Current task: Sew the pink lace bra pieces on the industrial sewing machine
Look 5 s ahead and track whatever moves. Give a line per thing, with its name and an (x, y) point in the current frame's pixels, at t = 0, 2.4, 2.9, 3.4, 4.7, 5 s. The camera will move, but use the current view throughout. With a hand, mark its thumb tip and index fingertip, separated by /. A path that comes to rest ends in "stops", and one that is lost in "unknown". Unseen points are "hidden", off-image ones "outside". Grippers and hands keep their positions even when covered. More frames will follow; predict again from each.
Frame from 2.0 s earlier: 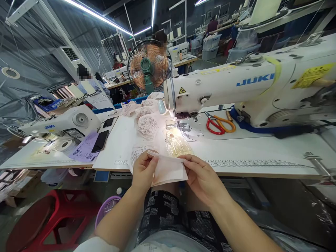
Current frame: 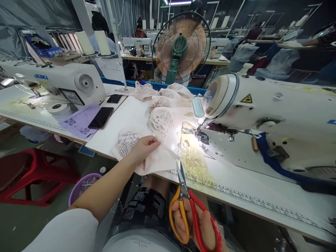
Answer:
pink lace bra piece: (147, 154) (155, 156) (155, 155) (152, 159) (164, 185) (168, 182)
red and orange scissors: (188, 204) (238, 150) stops
small dark metal hand tool: hidden hidden hidden (214, 183) (187, 180) (187, 179)
left hand: (160, 142)/(157, 146) (166, 150)/(167, 150) (166, 150)/(167, 149) (166, 155)/(165, 156) (158, 178)/(164, 173) (159, 175)/(163, 173)

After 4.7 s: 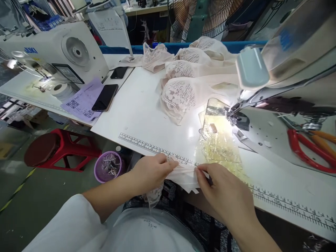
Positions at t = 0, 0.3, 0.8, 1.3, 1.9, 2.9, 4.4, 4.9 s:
pink lace bra piece: (176, 179) (181, 176) (183, 175) (190, 177) stops
small dark metal hand tool: (207, 176) (208, 176) (209, 174) (231, 180) hidden hidden hidden hidden
left hand: (169, 171)/(177, 165) (170, 168)/(175, 164) (166, 171)/(176, 163) (166, 173)/(177, 165) (164, 172)/(177, 163) (166, 177)/(177, 164) (168, 174)/(178, 164) (165, 171)/(177, 162)
right hand: (199, 169)/(199, 174) (200, 168)/(201, 175) (200, 166)/(202, 174) (219, 174)/(217, 174) (218, 182)/(207, 167) (214, 191)/(205, 172) (216, 191)/(206, 172) (219, 186)/(204, 169)

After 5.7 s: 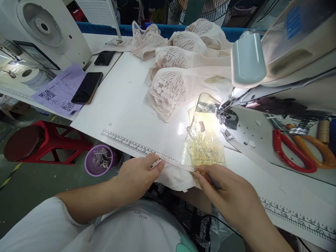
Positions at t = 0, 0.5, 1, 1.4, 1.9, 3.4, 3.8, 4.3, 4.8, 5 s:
pink lace bra piece: (174, 177) (173, 177) (173, 176) (174, 177) (173, 176) (150, 221) (153, 203) (157, 187) (166, 185) (165, 189)
small dark metal hand tool: (209, 180) (205, 171) (204, 170) (205, 171) (204, 171) hidden (193, 171) (219, 142) (186, 139) hidden
left hand: (147, 172)/(162, 162) (150, 173)/(163, 163) (151, 173)/(163, 163) (151, 173)/(162, 164) (151, 172)/(163, 163) (158, 200)/(172, 201) (166, 163)/(174, 148) (164, 152)/(165, 153) (173, 170)/(172, 151) (166, 178)/(169, 160)
right hand: (197, 175)/(194, 174) (191, 169)/(194, 172) (190, 166)/(194, 173) (191, 169)/(194, 172) (189, 167)/(193, 172) (183, 175)/(169, 167) (176, 171)/(170, 159) (207, 138)/(210, 143) (176, 141)/(180, 133) (183, 158)/(179, 158)

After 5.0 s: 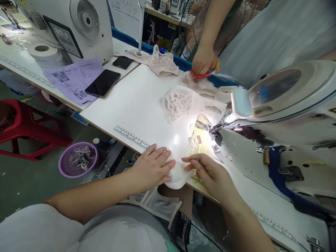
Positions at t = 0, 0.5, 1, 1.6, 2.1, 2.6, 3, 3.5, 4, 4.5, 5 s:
pink lace bra piece: (171, 185) (170, 188) (173, 188) (177, 186) (177, 186) (177, 186) (176, 186) (177, 186) stops
left hand: (170, 177)/(175, 162) (167, 182)/(172, 167) stops
right hand: (192, 159)/(186, 160) (184, 186)/(176, 177) (190, 193)/(181, 184) (197, 191)/(190, 184) (197, 194)/(191, 185) (198, 190)/(190, 184) (198, 192)/(189, 185) (200, 193)/(192, 186) (201, 192)/(192, 186) (201, 188)/(191, 182) (204, 192)/(191, 184)

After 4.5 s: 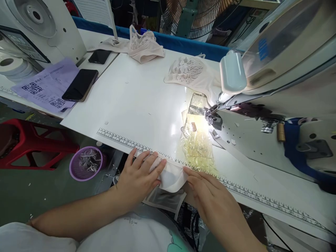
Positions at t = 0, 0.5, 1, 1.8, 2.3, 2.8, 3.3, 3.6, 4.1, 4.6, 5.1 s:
pink lace bra piece: (170, 182) (171, 183) (171, 182) (163, 187) (168, 184) (168, 184) (172, 184) (169, 184) (173, 183) (177, 185) (178, 182)
small dark metal hand tool: hidden hidden (206, 159) (160, 156) (173, 162) (167, 159) (180, 163) (164, 157) (177, 161) (174, 161) (177, 162)
left hand: (161, 178)/(165, 162) (160, 177)/(165, 163) (161, 177)/(165, 163) (160, 176)/(165, 162) (159, 175)/(165, 163) (160, 174)/(166, 163) (162, 179)/(167, 165) (165, 181)/(168, 163) (165, 181)/(167, 165) (177, 187)/(177, 166) (175, 186)/(178, 165)
right hand: (195, 185)/(184, 179) (199, 189)/(184, 181) (202, 163)/(192, 151) (169, 162)/(161, 155) (182, 168)/(175, 162) (178, 165)/(170, 159) (185, 165)/(183, 169) (173, 161)/(169, 160) (185, 165)/(181, 165) (182, 163)/(178, 164) (190, 165)/(183, 167)

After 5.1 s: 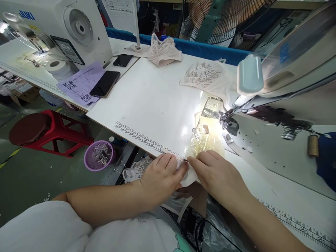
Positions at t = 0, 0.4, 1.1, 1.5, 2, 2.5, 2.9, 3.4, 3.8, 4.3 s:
small dark metal hand tool: (186, 160) (187, 160) (227, 169) (209, 162) (191, 162) (200, 165) (208, 169) (200, 165) (198, 165) (206, 168)
left hand: (181, 183)/(187, 162) (180, 183)/(187, 162) (179, 184)/(187, 165) (184, 192)/(193, 165) (184, 189)/(193, 165) (183, 189)/(192, 166) (182, 188)/(193, 167) stops
right hand: (199, 164)/(192, 165) (198, 163)/(193, 165) (227, 173)/(221, 164) (212, 167)/(203, 163) (205, 168)/(194, 163) (216, 172)/(201, 163) (220, 176)/(209, 169) (214, 172)/(202, 167) (212, 171)/(201, 164) (218, 175)/(208, 170)

